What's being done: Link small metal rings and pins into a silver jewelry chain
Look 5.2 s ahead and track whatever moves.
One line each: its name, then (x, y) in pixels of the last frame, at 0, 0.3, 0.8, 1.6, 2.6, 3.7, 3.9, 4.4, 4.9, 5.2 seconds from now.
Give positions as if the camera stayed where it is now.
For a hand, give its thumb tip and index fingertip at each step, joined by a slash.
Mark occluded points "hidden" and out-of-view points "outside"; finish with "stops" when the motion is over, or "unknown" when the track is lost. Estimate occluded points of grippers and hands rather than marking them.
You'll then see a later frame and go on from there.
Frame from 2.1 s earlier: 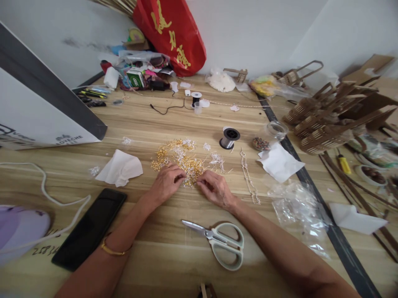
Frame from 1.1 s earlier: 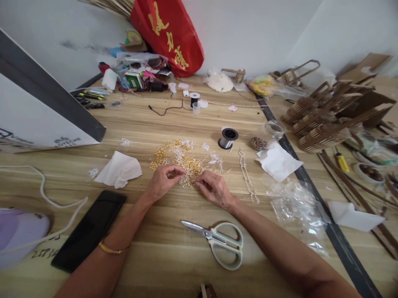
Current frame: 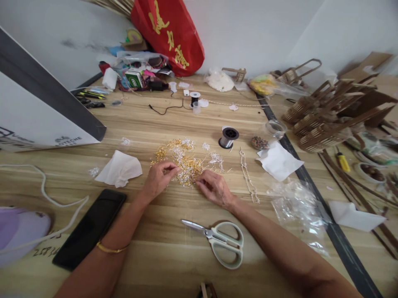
short silver chain of rings and pins: (197, 183) (196, 183) (197, 183) (196, 183) (200, 181) (208, 188) stops
left hand: (180, 168)/(180, 172) (171, 167)/(170, 171) (171, 167)/(171, 169) (185, 179)/(185, 180) (187, 179)/(188, 181) (188, 177)/(188, 181) (188, 177)/(187, 180) (187, 177)/(188, 178) (189, 178)/(189, 180) (190, 179)/(190, 179)
right hand: (198, 183)/(197, 185) (198, 183)/(196, 185) (198, 183)/(197, 185) (198, 183)/(197, 184) (200, 180)/(199, 182) (204, 172)/(205, 174) stops

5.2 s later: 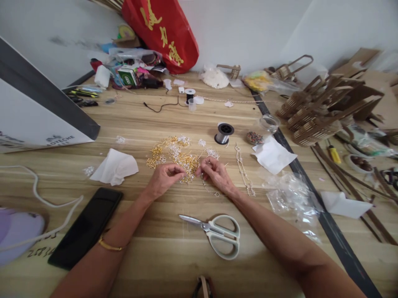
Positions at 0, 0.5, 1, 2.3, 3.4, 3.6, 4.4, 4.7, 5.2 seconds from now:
short silver chain of rings and pins: (205, 182) (204, 182) (195, 178) (190, 180) stops
right hand: (201, 164)/(202, 168) (199, 167)/(200, 170) (196, 178)/(195, 178) (195, 182)/(194, 183) stops

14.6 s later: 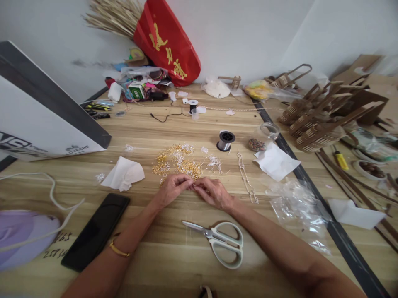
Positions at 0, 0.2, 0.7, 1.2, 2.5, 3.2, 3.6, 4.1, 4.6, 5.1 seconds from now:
short silver chain of rings and pins: (193, 185) (193, 185) (193, 185) (195, 186) (193, 185) (192, 185) (192, 185) (198, 180) (200, 179) (200, 178)
left hand: (194, 182)/(193, 188) (194, 183)/(193, 188) (193, 181)/(191, 186) (192, 181)/(191, 186) (192, 183)/(192, 186) (192, 182)/(191, 186) (191, 182)/(191, 186) (188, 181)/(189, 182) (189, 185)/(192, 187) (183, 175)/(187, 175)
right hand: (196, 189)/(194, 187) (196, 189)/(194, 186) (196, 189)/(194, 185) (194, 193)/(193, 186) (196, 189)/(194, 185) (197, 186)/(194, 186) (196, 186)/(194, 185) (199, 180)/(198, 182) (201, 179)/(200, 180) (201, 178)/(200, 180)

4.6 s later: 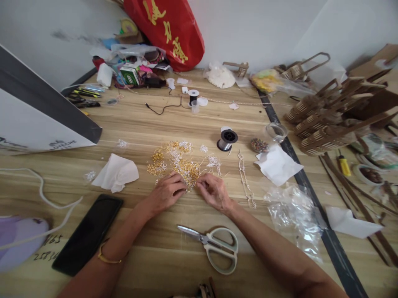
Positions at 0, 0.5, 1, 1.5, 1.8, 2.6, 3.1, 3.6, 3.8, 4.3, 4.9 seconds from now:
left hand: (186, 190)/(189, 191) (180, 178)/(183, 179) (180, 176)/(183, 176) (185, 183)/(189, 185) (178, 180)/(185, 183) (183, 178)/(184, 179) (184, 177)/(184, 181) (185, 176)/(186, 178) stops

